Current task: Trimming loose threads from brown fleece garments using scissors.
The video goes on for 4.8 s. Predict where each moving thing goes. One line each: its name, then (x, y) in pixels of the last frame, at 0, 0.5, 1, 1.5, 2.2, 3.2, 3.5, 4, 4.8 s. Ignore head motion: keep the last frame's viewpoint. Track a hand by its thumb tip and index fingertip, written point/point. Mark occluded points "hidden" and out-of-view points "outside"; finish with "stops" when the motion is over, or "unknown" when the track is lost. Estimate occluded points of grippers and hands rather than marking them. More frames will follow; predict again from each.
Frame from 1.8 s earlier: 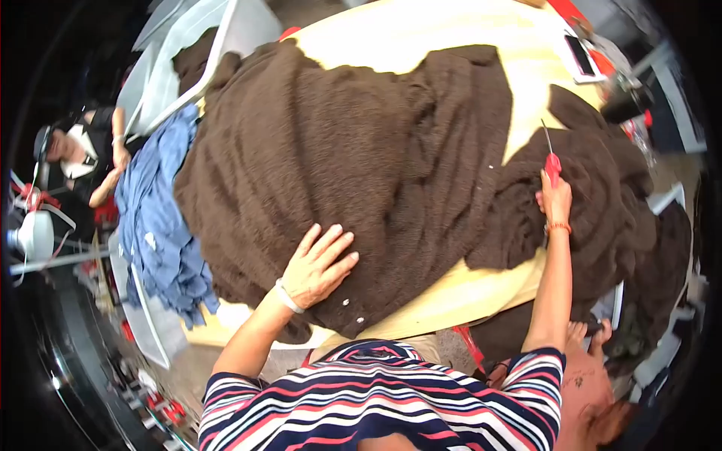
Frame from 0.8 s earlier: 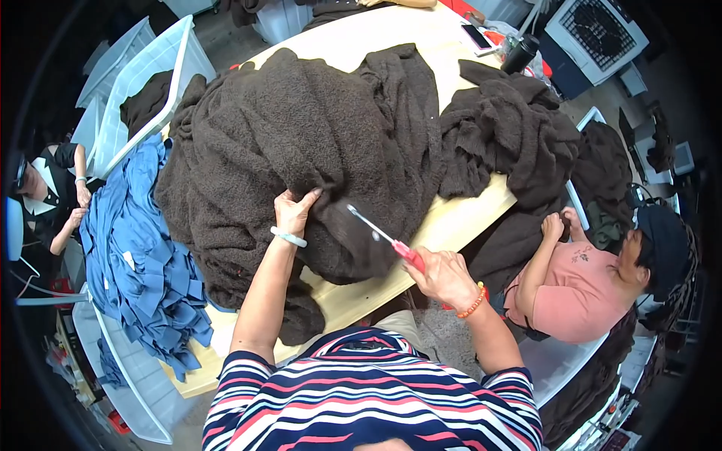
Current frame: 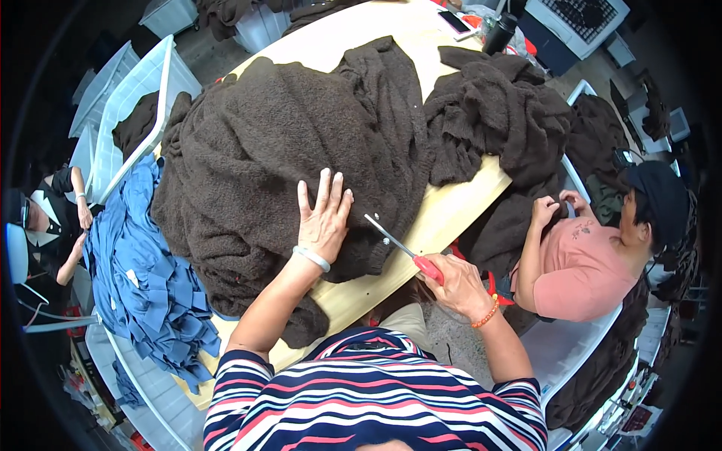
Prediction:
red-handled thread trimming tool: (414, 258) (421, 276) (388, 253) (444, 265) (438, 217) (454, 204) (455, 219) (445, 209) (443, 213)
brown fleece cardigan: (316, 152) (322, 152) (325, 155) (341, 146) (314, 149) (328, 143) (344, 135) (329, 144) (329, 142)
left hand: (345, 221)/(348, 191) (352, 234)/(361, 222) (351, 237)/(359, 219) (411, 219)/(413, 190) (380, 165)/(375, 161) (414, 226)/(413, 213) (423, 200)/(415, 176) (410, 203)/(417, 188) (409, 204)/(419, 189)
right hand: (426, 277)/(427, 261) (432, 297)/(440, 287) (403, 271)/(410, 264) (450, 285)/(454, 274) (448, 232)/(452, 229) (460, 220)/(462, 213) (462, 233)/(465, 230) (452, 225)/(458, 227) (453, 231)/(459, 235)

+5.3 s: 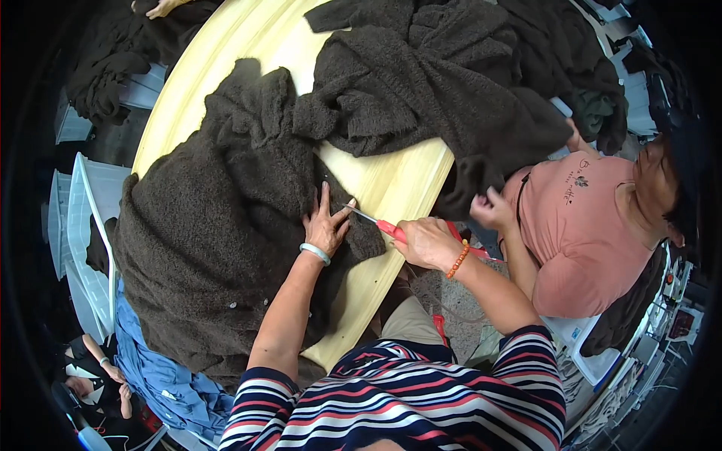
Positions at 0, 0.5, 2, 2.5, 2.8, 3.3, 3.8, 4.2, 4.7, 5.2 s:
red-handled thread trimming tool: (379, 223) (378, 217) (379, 209) (384, 223) (393, 229) (412, 262) (390, 238) (415, 218) (395, 215) (397, 189)
brown fleece cardigan: (237, 209) (239, 217) (233, 217) (235, 224) (236, 224) (242, 218) (240, 219) (240, 221) (246, 227) (235, 223)
left hand: (346, 223)/(354, 203) (333, 181)/(326, 173) (327, 177)/(326, 176) (342, 194)/(325, 172) (351, 207)/(342, 184) (367, 238)/(369, 215) (366, 240)/(369, 219) (346, 214)/(326, 199) (349, 196)/(348, 199) (349, 276)/(332, 248)
right hand: (396, 243)/(407, 237) (391, 236)/(398, 226) (384, 225)/(397, 224) (399, 243)/(406, 233) (406, 248)/(415, 240) (424, 284)/(436, 274) (405, 257)/(417, 252) (423, 235)/(431, 225) (406, 236)/(416, 230) (391, 222)/(406, 205)

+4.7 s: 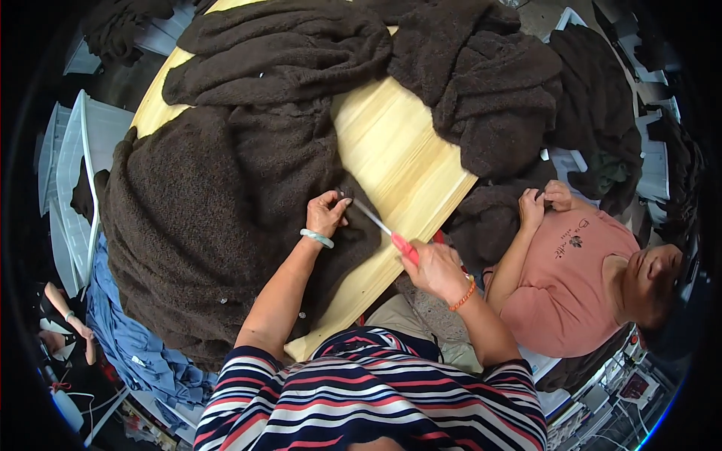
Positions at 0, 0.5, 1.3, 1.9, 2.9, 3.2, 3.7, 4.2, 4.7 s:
red-handled thread trimming tool: (394, 236) (402, 211) (344, 292) (237, 346) (354, 316) (375, 282) (407, 221) (434, 167) (414, 185)
brown fleece cardigan: (237, 209) (230, 203) (231, 203) (226, 222) (197, 255) (334, 260) (539, 64) (492, 67) (492, 67)
brown fleece cardigan: (282, 54) (282, 54) (282, 54) (282, 54) (282, 54) (282, 54) (282, 54) (271, 66) (306, 115)
left hand: (349, 200)/(347, 204) (337, 286)/(326, 257) (290, 308)/(293, 295) (233, 298)/(230, 274) (227, 408)/(213, 411) outside unknown
right hand: (400, 259)/(411, 254) (389, 242)/(406, 227) (349, 325)/(348, 297) (271, 353)/(261, 339) (373, 329)/(367, 318) (385, 287)/(369, 265) (592, 78)/(593, 54) (439, 190)/(441, 174) (420, 207)/(423, 195)

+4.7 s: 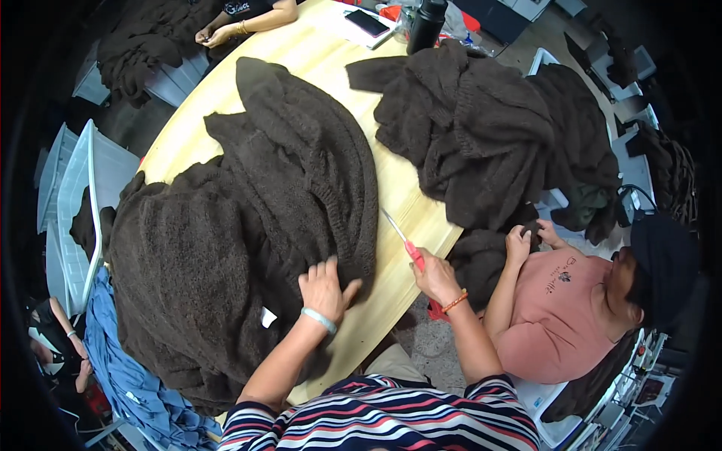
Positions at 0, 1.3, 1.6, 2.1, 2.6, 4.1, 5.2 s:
red-handled thread trimming tool: (407, 244) (332, 219) (340, 240) (363, 263) (377, 285) (317, 244) (324, 244)
brown fleece cardigan: (310, 180) (324, 186) (319, 185) (320, 185) (317, 196) (320, 187) (323, 187)
left hand: (358, 283)/(334, 258) (347, 239)/(339, 220) (346, 241)/(340, 219) (348, 238)/(340, 216) (351, 294)/(344, 269) (337, 272)/(316, 245) (337, 271)/(322, 246)
right hand: (414, 263)/(416, 252) (353, 246)/(355, 236) (360, 258)/(366, 254) (379, 283)/(385, 277) (388, 305)/(393, 292) (333, 263)/(345, 256) (337, 266)/(349, 260)

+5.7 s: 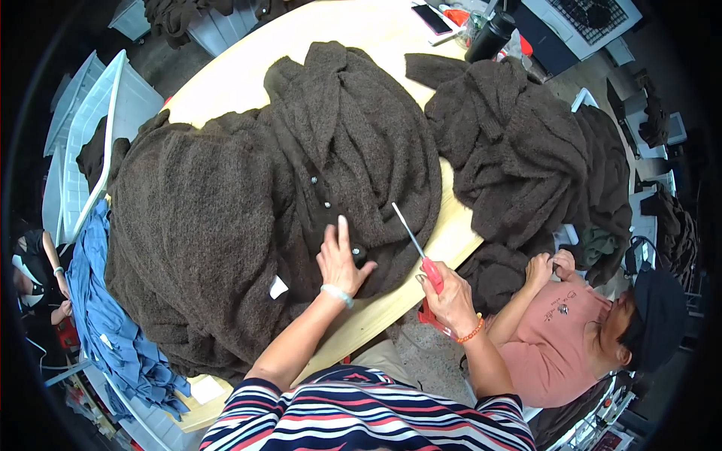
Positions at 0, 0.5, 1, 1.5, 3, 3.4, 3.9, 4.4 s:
red-handled thread trimming tool: (425, 259) (448, 179) (421, 162) (369, 239) (368, 264) (354, 334) (344, 326) (337, 294)
brown fleece cardigan: (352, 163) (384, 133) (388, 139) stops
brown fleece cardigan: (197, 225) (197, 225) (203, 255) (228, 244) (257, 249) (270, 237) (271, 237) (268, 230)
left hand: (366, 263)/(338, 216) (487, 245)/(494, 229) (275, 286)/(256, 255) (132, 289)/(120, 282) (298, 293)/(277, 276) (305, 269)/(298, 279) (298, 250)/(297, 244) (293, 243)/(295, 241)
right hand: (425, 281)/(428, 267) (453, 208)/(454, 188) (417, 183)/(424, 165) (370, 264)/(367, 239) (372, 287)/(372, 263) (362, 353)/(365, 334) (350, 348)/(354, 328) (347, 318)/(356, 306)

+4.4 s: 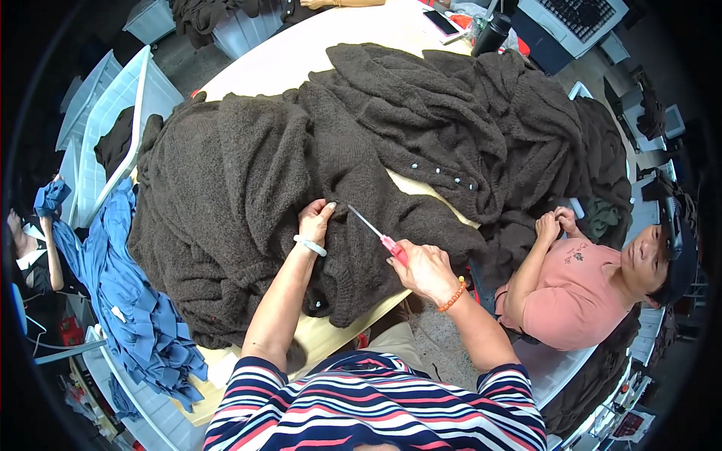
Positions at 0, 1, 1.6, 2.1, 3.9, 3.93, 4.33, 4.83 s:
red-handled thread trimming tool: (382, 238) (375, 296) (377, 272) (377, 279) (475, 211) (474, 212) (391, 182) (284, 160)
brown fleece cardigan: (310, 192) (309, 196) (308, 196) (310, 197) (338, 198) (336, 197) (329, 194) (339, 186)
left hand: (334, 203)/(335, 202) (330, 242)/(331, 235) (330, 221)/(329, 211) (329, 225)/(328, 218) (330, 242)/(286, 230) (327, 240)/(279, 228) (319, 240)/(320, 236) (308, 259)/(293, 253)
right hand: (393, 260)/(400, 250) (391, 314)/(395, 303) (389, 293)/(396, 281) (392, 298)/(401, 289) (465, 233)/(472, 223) (465, 234)/(472, 224) (387, 216)/(395, 194) (307, 179)/(307, 175)

